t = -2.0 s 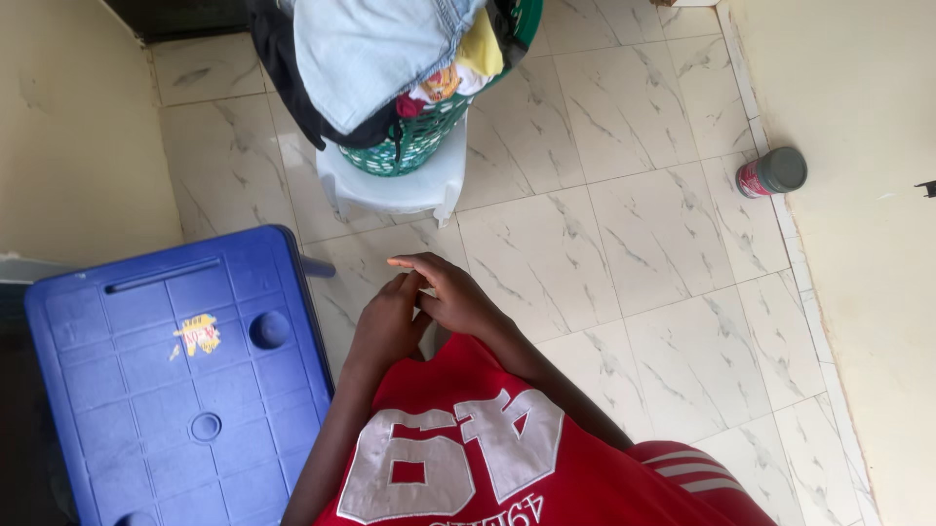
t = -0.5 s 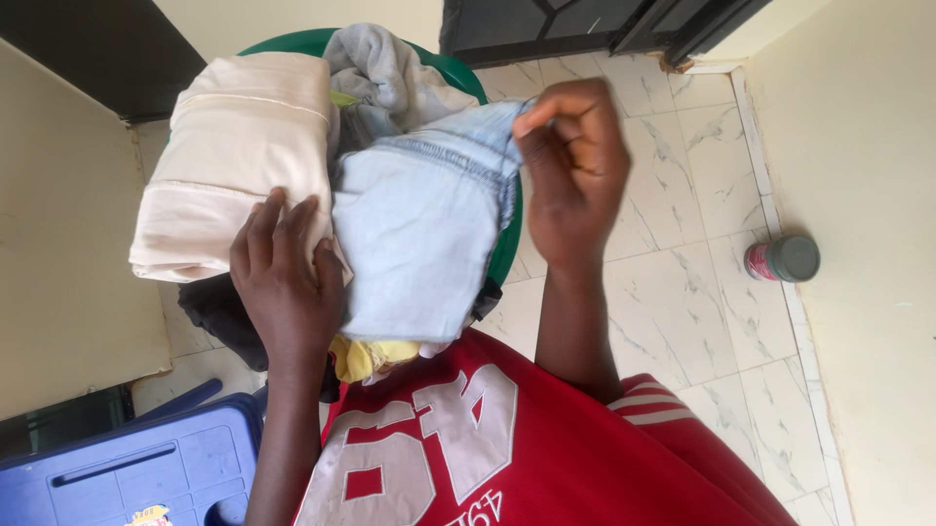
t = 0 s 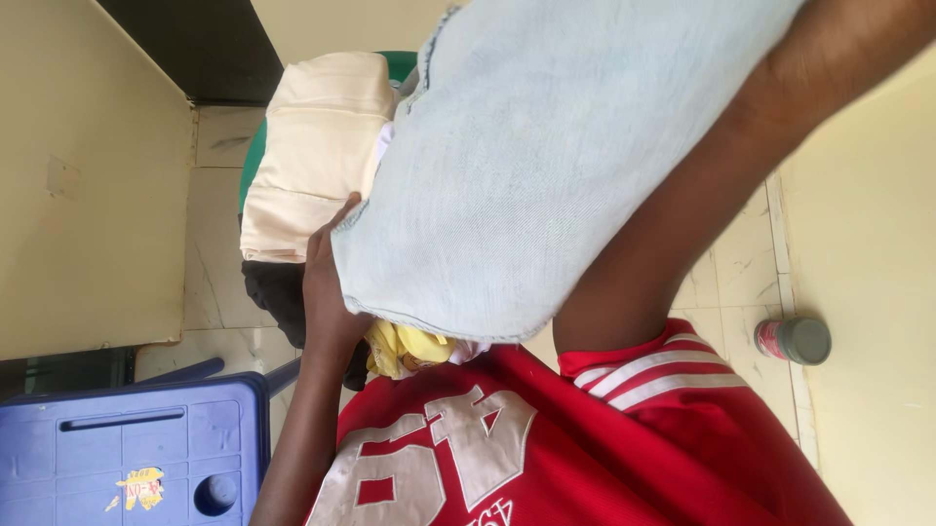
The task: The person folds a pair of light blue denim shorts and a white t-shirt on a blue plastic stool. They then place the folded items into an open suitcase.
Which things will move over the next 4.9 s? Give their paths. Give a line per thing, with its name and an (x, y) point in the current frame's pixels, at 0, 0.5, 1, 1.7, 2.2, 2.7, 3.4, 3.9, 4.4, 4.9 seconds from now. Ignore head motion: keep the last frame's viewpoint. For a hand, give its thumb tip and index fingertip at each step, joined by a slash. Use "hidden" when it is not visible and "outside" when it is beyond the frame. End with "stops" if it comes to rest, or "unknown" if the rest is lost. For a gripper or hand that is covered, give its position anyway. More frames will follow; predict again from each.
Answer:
light blue denim shorts: (344, 334) (242, 454) outside outside outside outside outside outside outside outside
left hand: (389, 259)/(368, 208) (321, 245)/(350, 227) outside/(112, 500) outside outside outside outside outside outside outside

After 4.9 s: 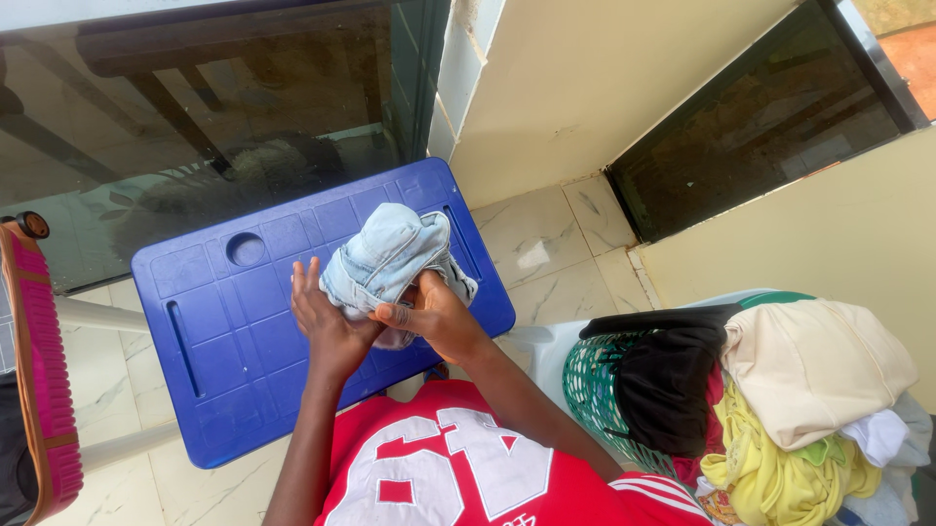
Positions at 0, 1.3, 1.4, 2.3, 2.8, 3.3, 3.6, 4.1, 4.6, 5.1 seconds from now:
light blue denim shorts: (392, 266) (378, 315) (365, 337) (371, 300) (387, 318) (348, 315) (353, 338) (368, 326) (365, 296) (362, 281)
left hand: (385, 307)/(313, 259) (334, 302)/(355, 294) (322, 304)/(345, 293) (324, 310)/(338, 303) (331, 320)/(351, 318) (243, 327)/(322, 288) (250, 341)/(327, 318) (305, 332)/(341, 307) (318, 309)/(332, 287) (407, 347)/(382, 301)
right hand: (382, 309)/(381, 270) (374, 340)/(374, 291) (376, 335)/(374, 300) (409, 309)/(395, 256) (421, 294)/(410, 250) (405, 295)/(400, 281) (392, 302)/(381, 304) (415, 281)/(397, 273) (400, 286)/(416, 245) (392, 293)/(389, 265)

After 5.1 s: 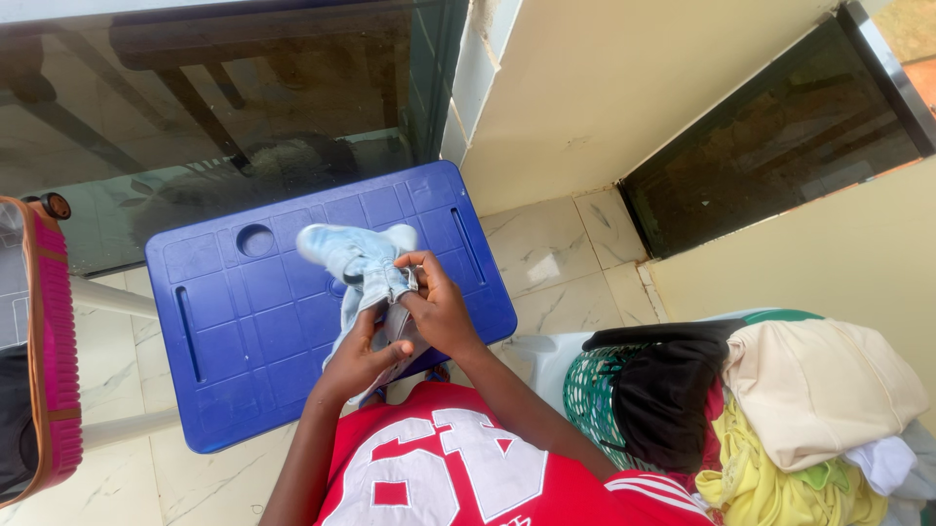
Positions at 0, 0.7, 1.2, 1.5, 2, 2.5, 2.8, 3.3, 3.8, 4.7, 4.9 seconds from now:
light blue denim shorts: (370, 281) (407, 282) (391, 297) (392, 297) (389, 298) (383, 309) (396, 321) (394, 311) (391, 313) (391, 322) (382, 328)
left hand: (411, 348)/(388, 302) (392, 330)/(387, 340) (353, 314)/(382, 317) (378, 325)/(375, 340) (390, 331)/(377, 315) (388, 337)/(381, 335) (392, 355)/(381, 341) (345, 364)/(335, 348) (303, 348)/(290, 357) (303, 342)/(289, 343) (293, 340)/(281, 342)
right hand: (400, 294)/(398, 266) (386, 351)/(377, 291) (397, 341)/(379, 298) (394, 331)/(395, 293) (390, 333)/(393, 305) (387, 344)/(388, 310) (394, 330)/(397, 309) (429, 300)/(433, 289) (462, 278)/(470, 269) (467, 273)/(465, 270) (466, 284)/(454, 281)

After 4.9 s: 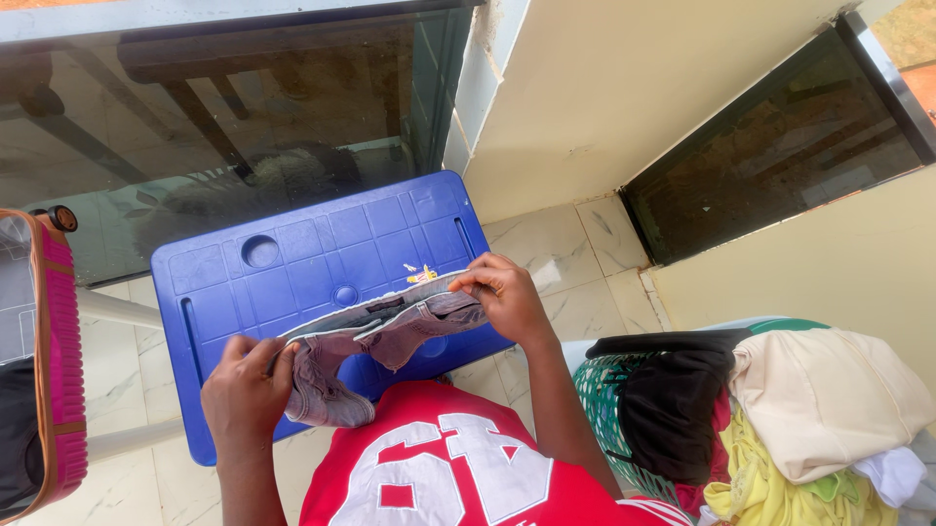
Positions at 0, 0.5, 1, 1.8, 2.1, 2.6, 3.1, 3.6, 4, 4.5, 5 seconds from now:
light blue denim shorts: (383, 330) (385, 339) (388, 346) (388, 354) (384, 356) (382, 359) (375, 348) (372, 292) (373, 313) stops
left hand: (294, 342)/(282, 345) (316, 363)/(299, 365) (319, 361)/(312, 362) (318, 365)/(317, 363) (304, 381)/(308, 356) (299, 397)/(304, 384) (265, 368)/(268, 356) (287, 373)/(286, 367) (313, 381)/(289, 382) (319, 380)/(318, 385) (322, 384)/(318, 387)
right hand: (466, 287)/(455, 284) (475, 289)/(460, 290) (478, 299)/(461, 298) (462, 344)/(456, 315) (462, 350)/(448, 325) (461, 333)/(464, 325) (480, 289)/(468, 282) (478, 318)/(467, 315) (471, 332)/(487, 304) (465, 314)/(464, 313) (464, 313)/(471, 303)

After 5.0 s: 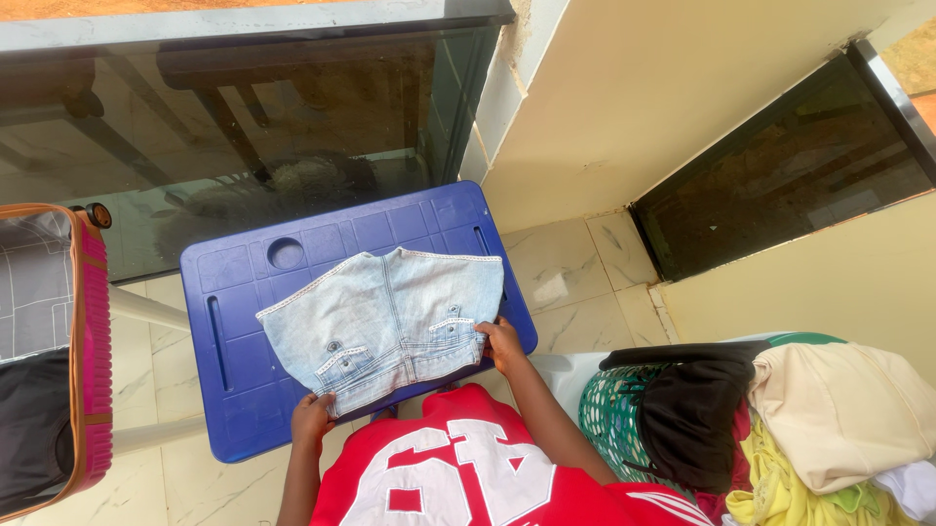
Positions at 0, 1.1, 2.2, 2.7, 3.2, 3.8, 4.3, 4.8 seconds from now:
light blue denim shorts: (389, 324) (362, 331) (355, 337) (366, 340) (360, 350) (358, 353) (356, 332) (332, 336)
left hand: (333, 390)/(328, 393) (339, 389)/(343, 402) (352, 393)/(353, 398) (339, 388)/(330, 389) (310, 365)/(299, 350) (321, 322)/(313, 312) (319, 321)/(305, 314) (292, 360)/(281, 354)
right hand: (476, 325)/(483, 315) (401, 320)/(405, 293) (356, 387)/(351, 354) (385, 378)/(390, 346) (410, 344)/(426, 320) (415, 333)/(424, 320) (414, 332)/(438, 300) (377, 328)/(383, 287)

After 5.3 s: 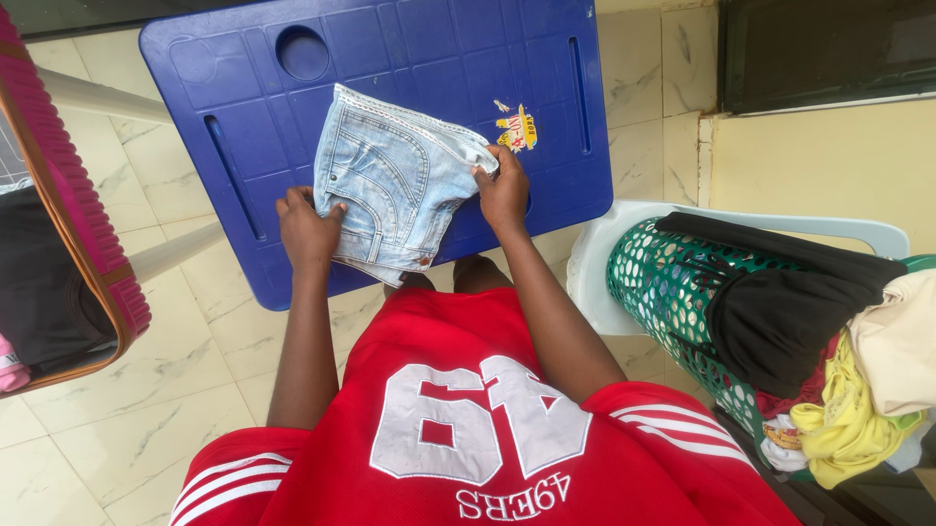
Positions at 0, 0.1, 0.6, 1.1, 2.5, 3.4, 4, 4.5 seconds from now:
light blue denim shorts: (393, 183) (398, 183) (398, 189) (406, 176) (387, 172) (407, 217) stops
left hand: (343, 209)/(310, 195) (348, 210)/(311, 194) (353, 210)/(331, 210) (390, 132)/(404, 122) (348, 239)/(355, 211) (364, 241)/(362, 240) (370, 236)/(366, 228) (375, 245)/(372, 238)
right hand: (474, 168)/(486, 152) (476, 164)/(492, 143) (464, 169)/(472, 143) (395, 281)/(393, 228) (464, 222)/(444, 214) (452, 171)/(459, 171) (465, 182)/(457, 178) (441, 193)/(447, 178)

